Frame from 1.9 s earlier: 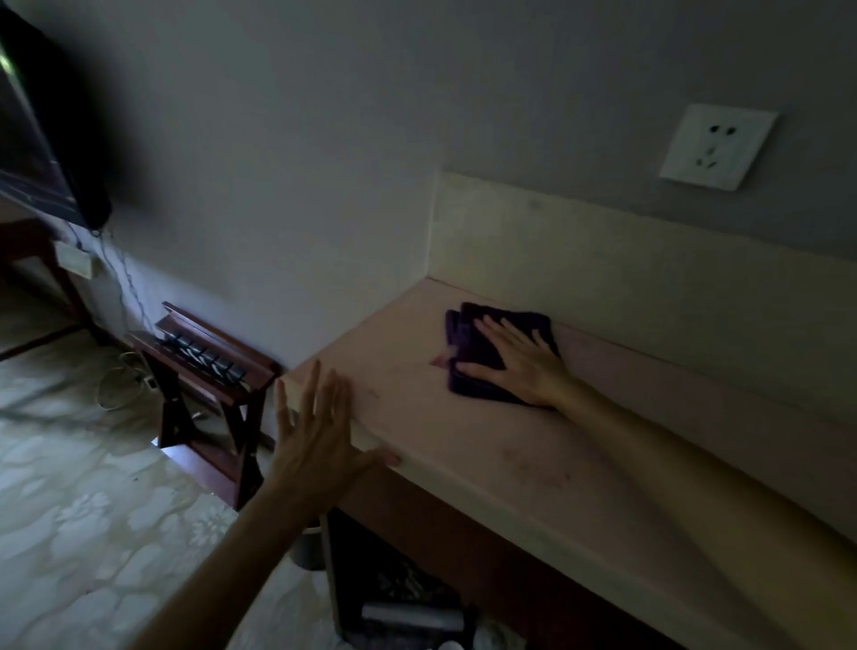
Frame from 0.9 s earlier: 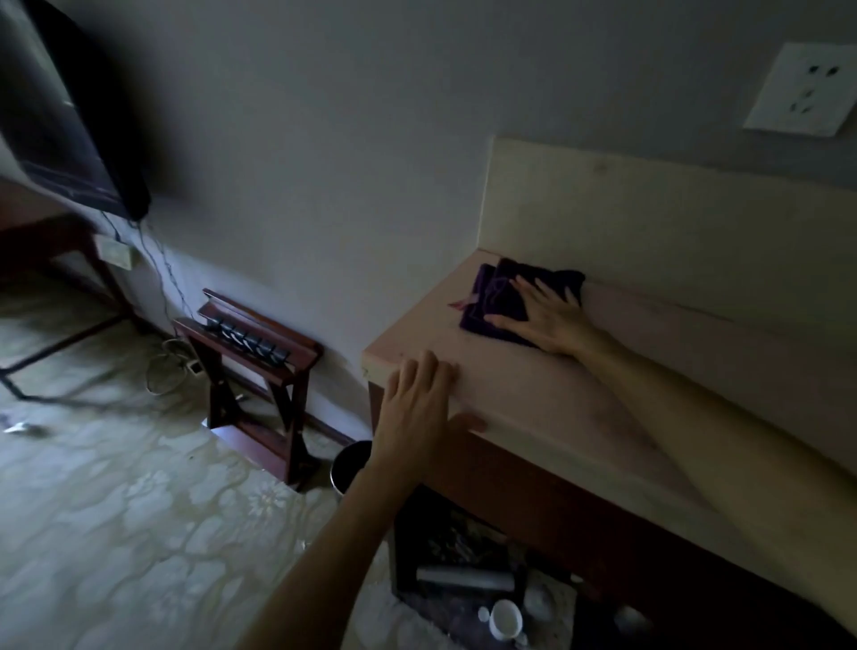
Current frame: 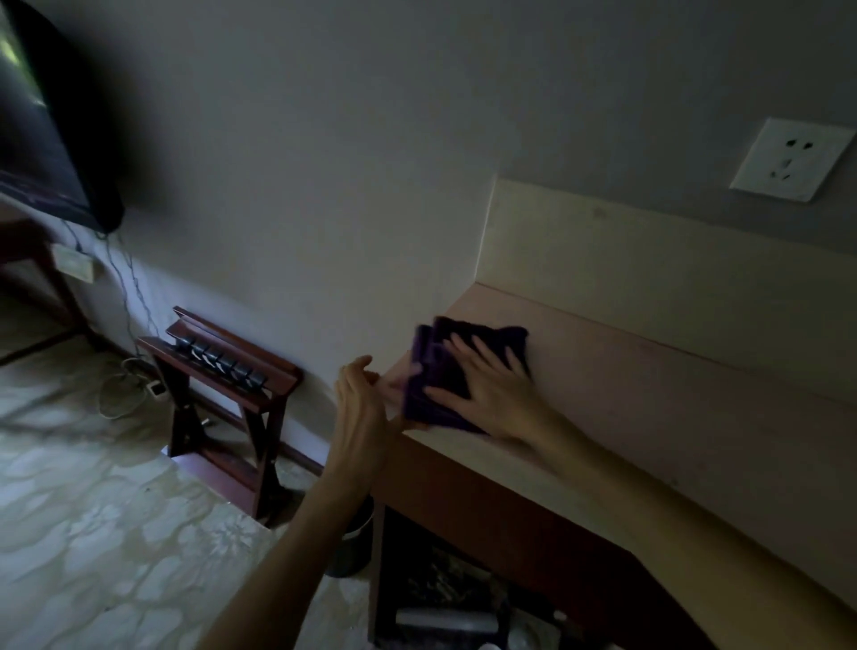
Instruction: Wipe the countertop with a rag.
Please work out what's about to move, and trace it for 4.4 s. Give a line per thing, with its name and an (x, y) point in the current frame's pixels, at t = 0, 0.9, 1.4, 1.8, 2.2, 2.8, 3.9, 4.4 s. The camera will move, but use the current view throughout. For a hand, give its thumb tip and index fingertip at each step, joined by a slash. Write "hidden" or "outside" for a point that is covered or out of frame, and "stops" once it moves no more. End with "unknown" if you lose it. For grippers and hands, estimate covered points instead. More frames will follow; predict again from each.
purple folded rag: (463, 374) (495, 414) (475, 310) (488, 355) (524, 382) (560, 389) (668, 482) (708, 388)
left hand: (430, 421)/(374, 359) (453, 379)/(433, 358) (443, 375)/(437, 355) (449, 388)/(441, 356) (474, 386)/(476, 362) (478, 454)/(488, 391) (596, 507)/(620, 412) (631, 529)/(646, 438)
right hand: (429, 387)/(449, 340) (454, 430)/(470, 374) (452, 300)/(469, 281) (457, 361)/(492, 326) (499, 378)/(525, 343) (531, 398)/(566, 360) (638, 498)/(673, 439) (683, 381)/(718, 363)

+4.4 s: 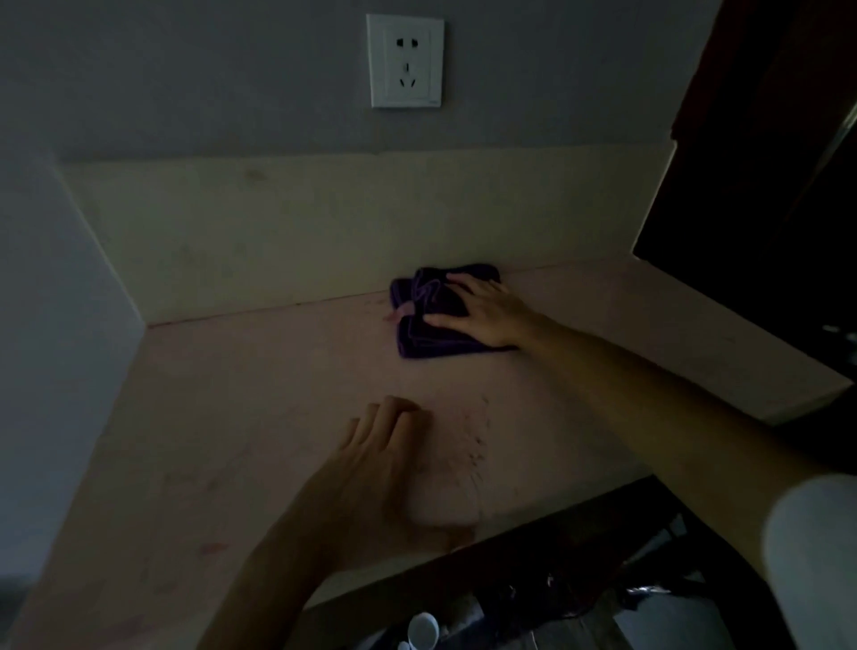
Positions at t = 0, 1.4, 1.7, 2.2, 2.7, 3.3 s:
purple folded rag: (450, 311) (593, 382) (597, 344) (600, 319) (644, 323) (644, 294)
left hand: (472, 539)/(433, 413) (528, 512)/(471, 410) (531, 506)/(470, 401) (535, 507)/(478, 402) (529, 508)/(470, 402) (518, 510)/(475, 405)
right hand: (430, 320)/(445, 282) (593, 410)/(577, 346) (589, 360)/(576, 312) (590, 338)/(588, 298) (633, 334)/(631, 294) (642, 303)/(647, 272)

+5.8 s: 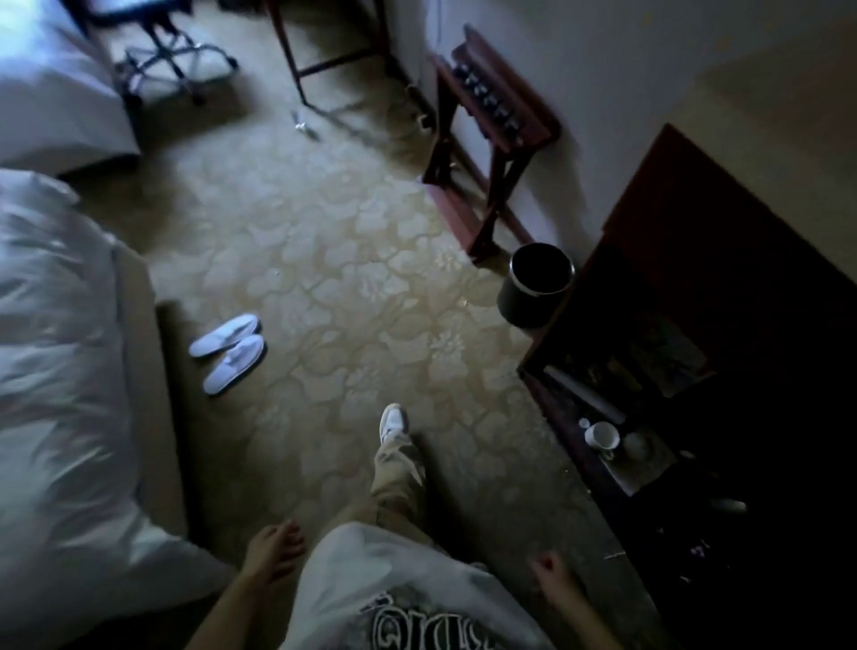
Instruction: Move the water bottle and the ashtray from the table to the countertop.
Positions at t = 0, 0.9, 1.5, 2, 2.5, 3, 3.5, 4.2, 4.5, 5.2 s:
left hand: (297, 517)/(303, 532) (226, 208)/(231, 217) (161, 172)/(163, 170) (135, 20)/(137, 24) (139, 22)/(137, 19) outside outside outside outside outside
right hand: (534, 570)/(539, 571) (395, 247)/(395, 253) (272, 88)/(272, 91) (256, 50)/(253, 48) outside outside outside outside outside outside

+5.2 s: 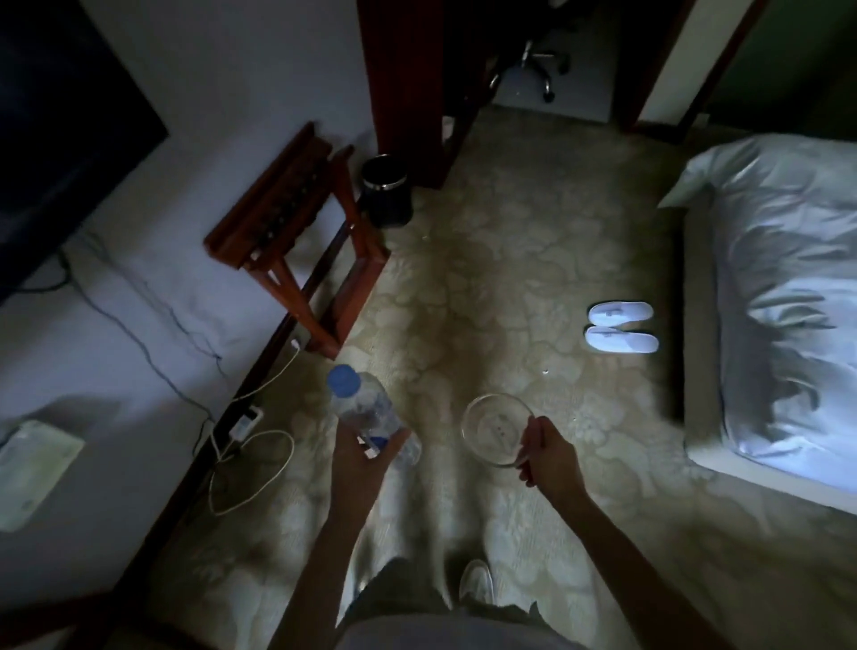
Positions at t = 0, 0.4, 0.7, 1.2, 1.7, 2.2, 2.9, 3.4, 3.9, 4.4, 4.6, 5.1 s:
water bottle with blue cap: (372, 415) (440, 253) (479, 122) (525, 2) outside outside outside outside outside outside outside hidden
round glass ashtray: (498, 429) (532, 274) (558, 156) (566, 46) outside outside outside outside outside outside outside outside
left hand: (406, 443)/(376, 419) (463, 270)/(440, 258) (497, 138)/(479, 131) (543, 30)/(550, 8) outside outside outside outside outside outside outside outside
right hand: (533, 425)/(522, 446) (557, 270)/(548, 288) (584, 153)/(573, 172) (587, 42)/(579, 57) outside outside outside outside outside outside outside outside

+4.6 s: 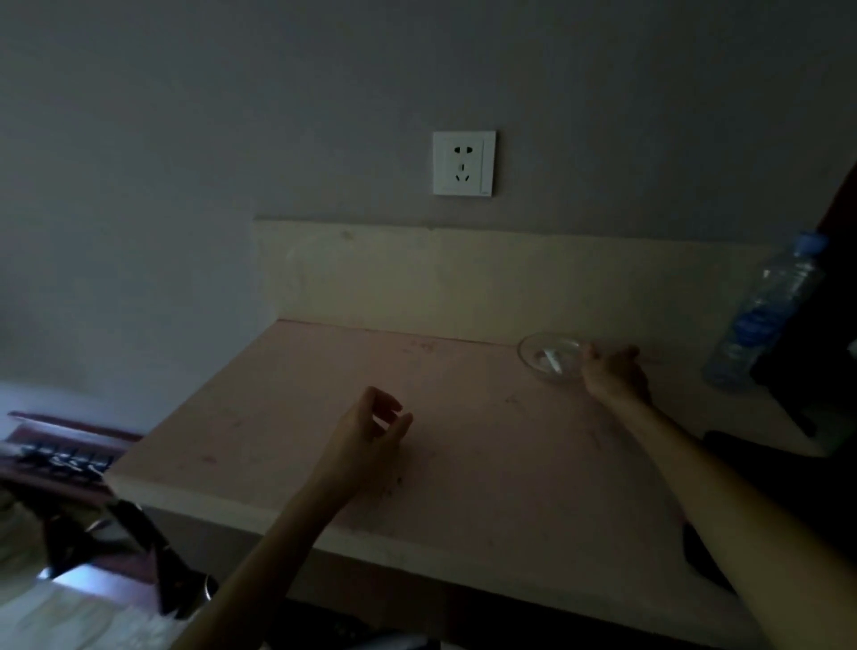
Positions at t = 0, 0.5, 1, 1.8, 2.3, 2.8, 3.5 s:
round glass ashtray: (553, 358) (544, 428) hidden hidden hidden hidden hidden
left hand: (408, 413)/(398, 408) outside outside outside outside outside outside
right hand: (596, 343)/(623, 362) (325, 627)/outside outside outside outside outside outside

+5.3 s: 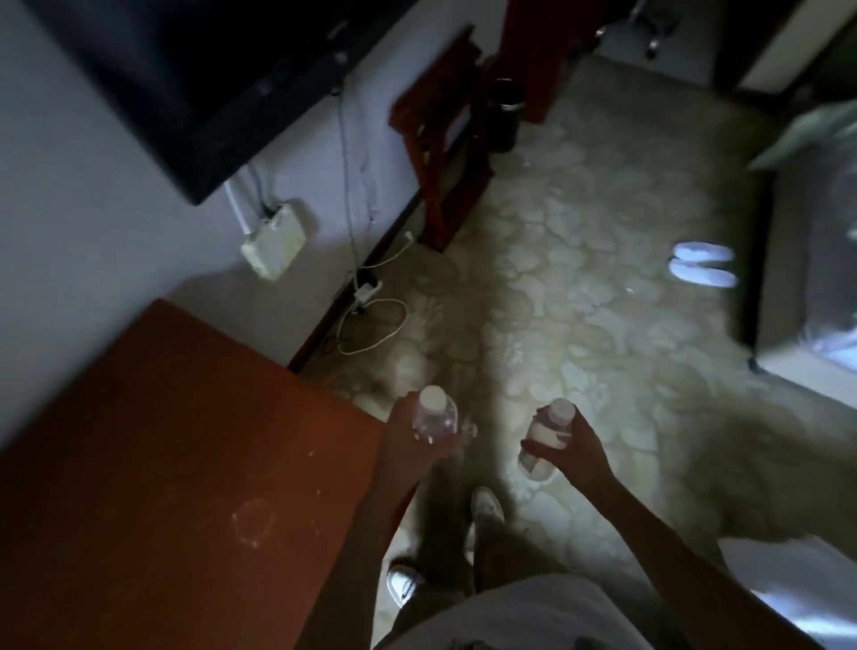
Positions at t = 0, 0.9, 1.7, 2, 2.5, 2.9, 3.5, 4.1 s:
clear bottle with white cap: (435, 418) (606, 218) (693, 37) outside outside outside outside outside
clear bottle with white cap: (546, 438) (722, 227) (763, 46) outside outside outside outside outside
left hand: (462, 441)/(434, 408) (648, 212)/(629, 197) (719, 19)/(714, 2) outside outside outside outside outside
right hand: (521, 447)/(541, 415) (726, 199)/(736, 203) (763, 14)/(777, 22) outside outside outside outside outside

